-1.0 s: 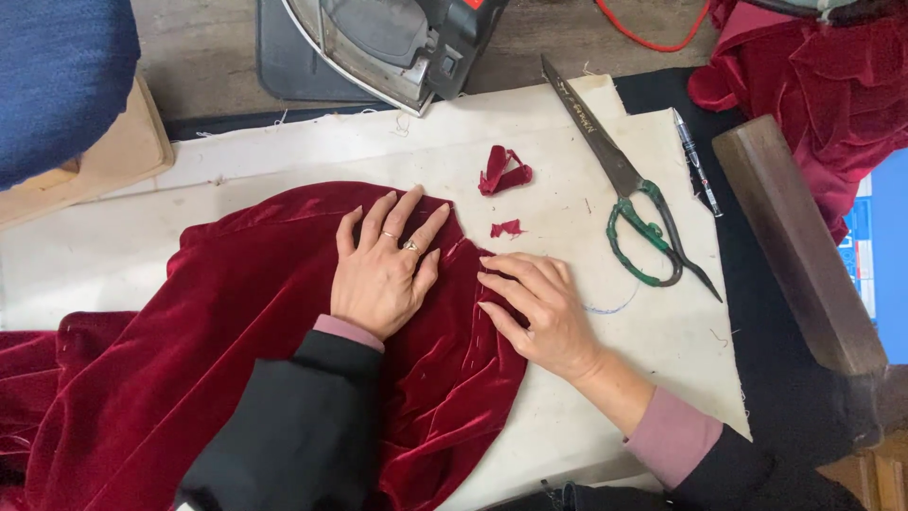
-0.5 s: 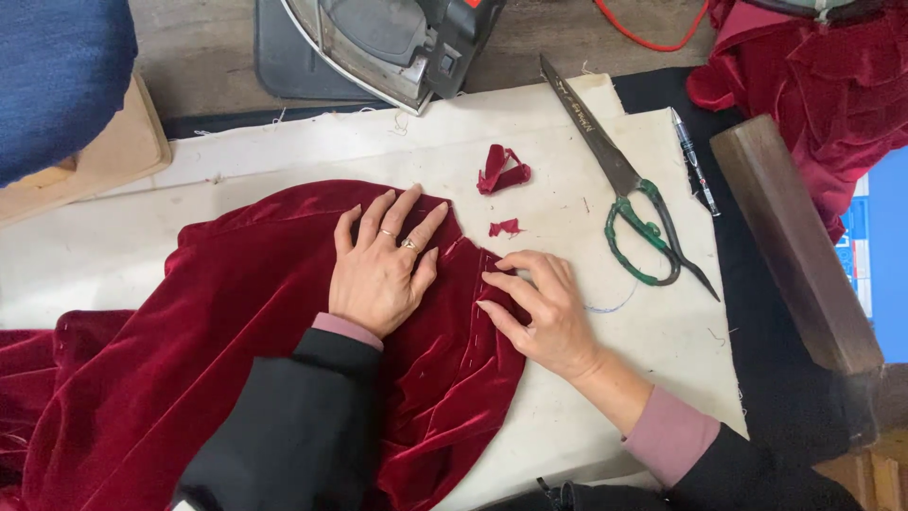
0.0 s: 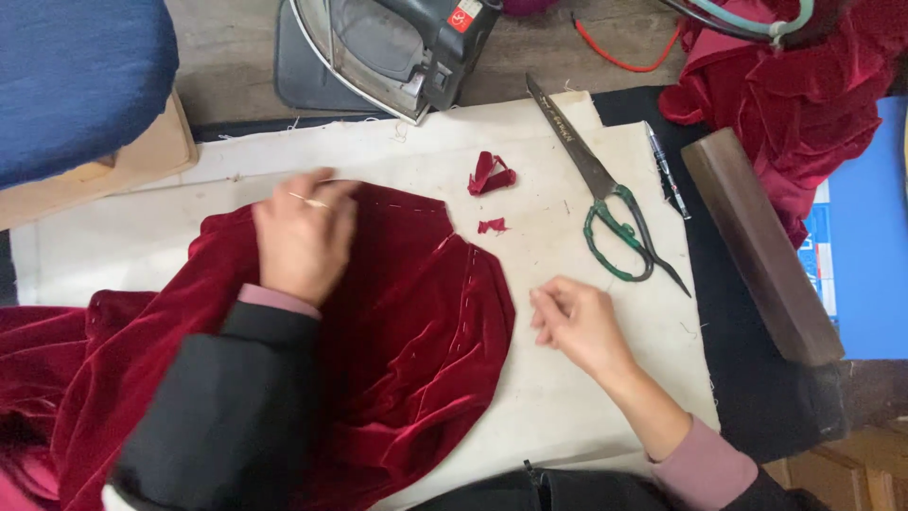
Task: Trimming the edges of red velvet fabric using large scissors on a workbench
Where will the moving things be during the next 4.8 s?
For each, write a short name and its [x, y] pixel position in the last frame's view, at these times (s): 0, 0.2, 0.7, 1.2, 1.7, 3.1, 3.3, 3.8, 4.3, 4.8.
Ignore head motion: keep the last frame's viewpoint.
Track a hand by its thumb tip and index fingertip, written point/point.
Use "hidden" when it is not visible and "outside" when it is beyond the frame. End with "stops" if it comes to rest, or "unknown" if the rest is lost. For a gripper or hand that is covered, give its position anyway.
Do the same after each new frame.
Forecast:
red velvet garment: [333, 341] [324, 346] [316, 355] [334, 345] [334, 324] [327, 351] [318, 301] stops
left hand: [348, 205]/[351, 191] [279, 184]/[262, 186] [266, 176]/[255, 180] [404, 263]/[399, 246] [366, 178]/[358, 166] [392, 304]/[379, 276] [347, 341]/[354, 338] [342, 350]/[368, 337] [352, 369]/[400, 332] [353, 366]/[400, 337]
right hand: [533, 294]/[530, 309] [496, 337]/[506, 368] [504, 388]/[503, 381] [506, 332]/[520, 303] [394, 351]/[397, 320] [486, 323]/[513, 310] [505, 338]/[517, 349] [511, 342]/[512, 347] [529, 358]/[527, 360] [402, 334]/[419, 281]

